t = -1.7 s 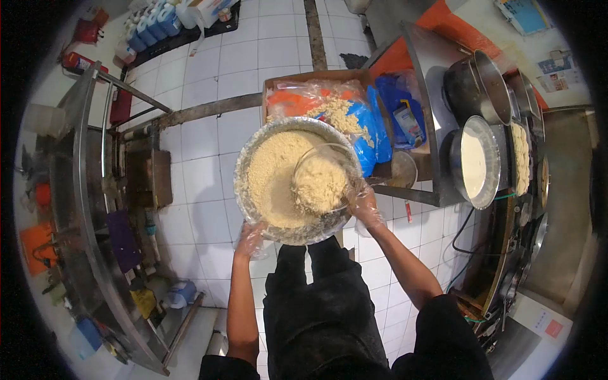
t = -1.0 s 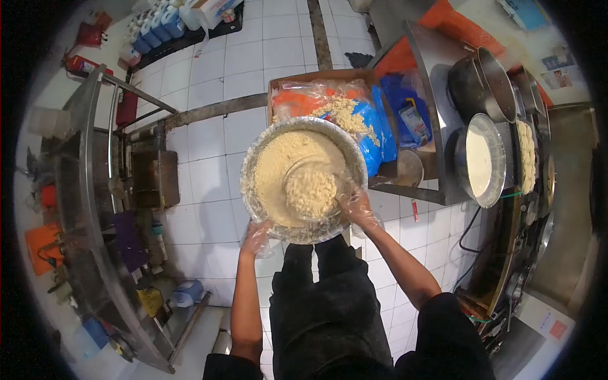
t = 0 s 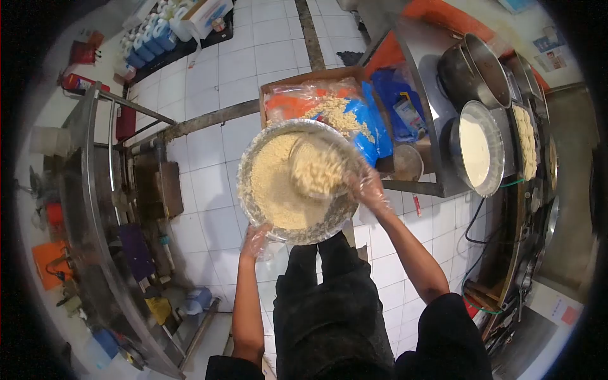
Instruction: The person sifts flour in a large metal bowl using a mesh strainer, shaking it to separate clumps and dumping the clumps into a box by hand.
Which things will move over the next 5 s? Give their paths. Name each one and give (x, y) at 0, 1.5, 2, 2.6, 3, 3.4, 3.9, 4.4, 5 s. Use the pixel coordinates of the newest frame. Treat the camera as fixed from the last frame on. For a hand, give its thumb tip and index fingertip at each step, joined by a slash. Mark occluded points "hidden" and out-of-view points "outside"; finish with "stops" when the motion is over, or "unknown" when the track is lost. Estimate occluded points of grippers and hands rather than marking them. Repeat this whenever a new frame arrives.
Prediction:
wire mesh strainer: (321, 166) (317, 196) (314, 194) (320, 187) (320, 189) (318, 193) (322, 184) (312, 200) (316, 191)
right hand: (348, 177)/(351, 154) (341, 202)/(336, 195) (343, 190)/(343, 180) (347, 184)/(347, 174) (352, 185)/(350, 172) (351, 188)/(351, 176) (346, 190)/(347, 181) (346, 193)/(346, 182) (352, 191)/(349, 179)

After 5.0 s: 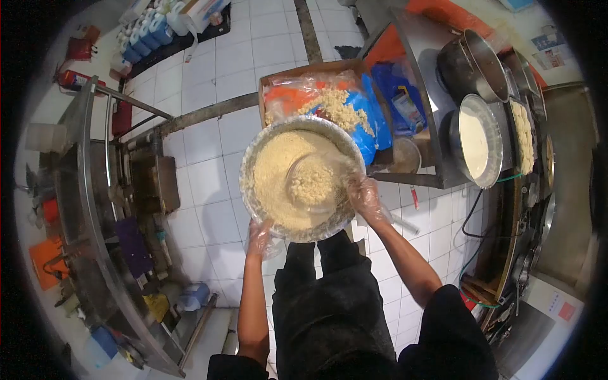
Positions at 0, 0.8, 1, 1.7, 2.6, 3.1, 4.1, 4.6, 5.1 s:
wire mesh strainer: (317, 181) (363, 99) (309, 149) (320, 185) (323, 182) (321, 176) (325, 173) (325, 189) (378, 104)
right hand: (353, 182)/(350, 170) (385, 124)/(387, 105) (346, 151)/(331, 131) (346, 199)/(344, 194) (349, 178)/(347, 167) (349, 177)/(347, 164) (350, 181)/(347, 166) (354, 187)/(353, 173) (380, 135)/(396, 115)

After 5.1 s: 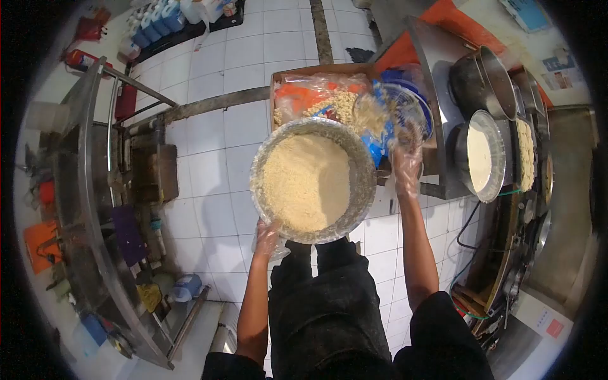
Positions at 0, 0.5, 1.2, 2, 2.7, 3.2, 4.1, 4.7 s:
wire mesh strainer: (392, 112) (336, 144) (331, 182) (335, 184) (335, 184) (331, 183) (321, 198) (322, 199)
right hand: (392, 143)/(409, 125) (369, 152)/(362, 130) (350, 200)/(347, 197) (356, 194)/(357, 182) (360, 193)/(360, 183) (358, 190)/(358, 176) (352, 194)/(353, 179) (354, 195)/(353, 181)

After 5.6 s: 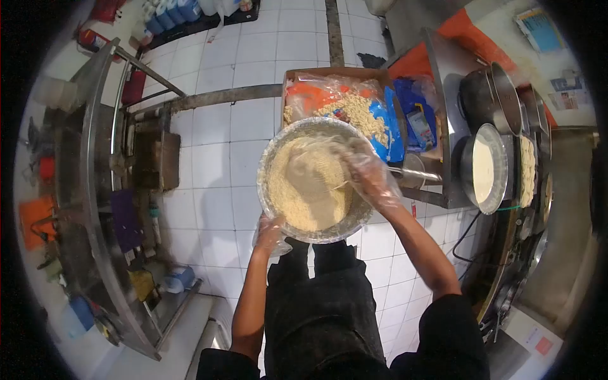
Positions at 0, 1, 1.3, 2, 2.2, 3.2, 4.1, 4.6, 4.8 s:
large metal bowl of flour: (319, 180) (319, 178) (320, 178) (321, 178) (321, 179) (320, 178) (320, 194) (320, 198) (321, 207)
wire mesh strainer: (321, 163) (332, 173) (341, 181) (329, 191) (328, 189) (329, 193) (403, 115) (416, 118) (430, 116)
left hand: (284, 216)/(276, 207) (284, 215)/(275, 202) (284, 213)/(278, 201) (282, 215)/(276, 204) (282, 215)/(275, 203) (283, 213)/(276, 203) (289, 231)/(293, 232) (289, 246)/(290, 245) (291, 256)/(294, 258)
right hand: (356, 165)/(342, 146) (359, 180)/(362, 177) (365, 190)/(370, 188) (360, 186)/(360, 179) (359, 188)/(359, 184) (363, 184)/(362, 175) (406, 151)/(416, 137) (421, 147)/(439, 134) (435, 149)/(452, 129)

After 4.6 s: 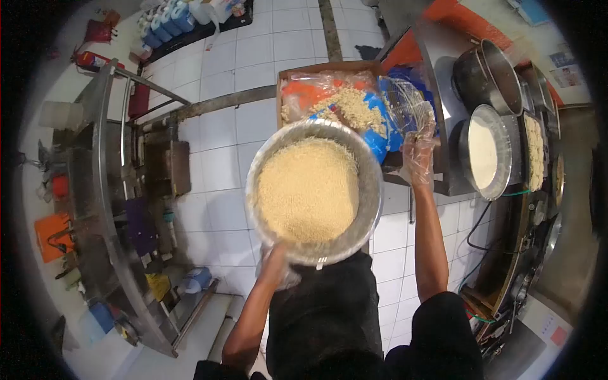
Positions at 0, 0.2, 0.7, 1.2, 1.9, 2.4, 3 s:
large metal bowl of flour: (314, 192) (315, 201) (307, 209) (333, 203) (316, 202) (295, 197) (280, 207)
wire mesh strainer: (403, 105) (413, 101) (391, 121) (321, 189) (334, 196) (326, 190) (368, 103)
left hand: (286, 240)/(289, 239) (288, 249)/(292, 251) (273, 267)/(278, 267) (296, 257)/(300, 254) (262, 249)/(282, 249) (273, 252)/(276, 252) (260, 269)/(267, 267)
right hand: (410, 134)/(428, 119) (421, 134)/(438, 112) (404, 141)/(416, 123) (341, 218)/(349, 194) (356, 215)/(363, 189) (354, 203)/(353, 179) (389, 131)/(395, 109)

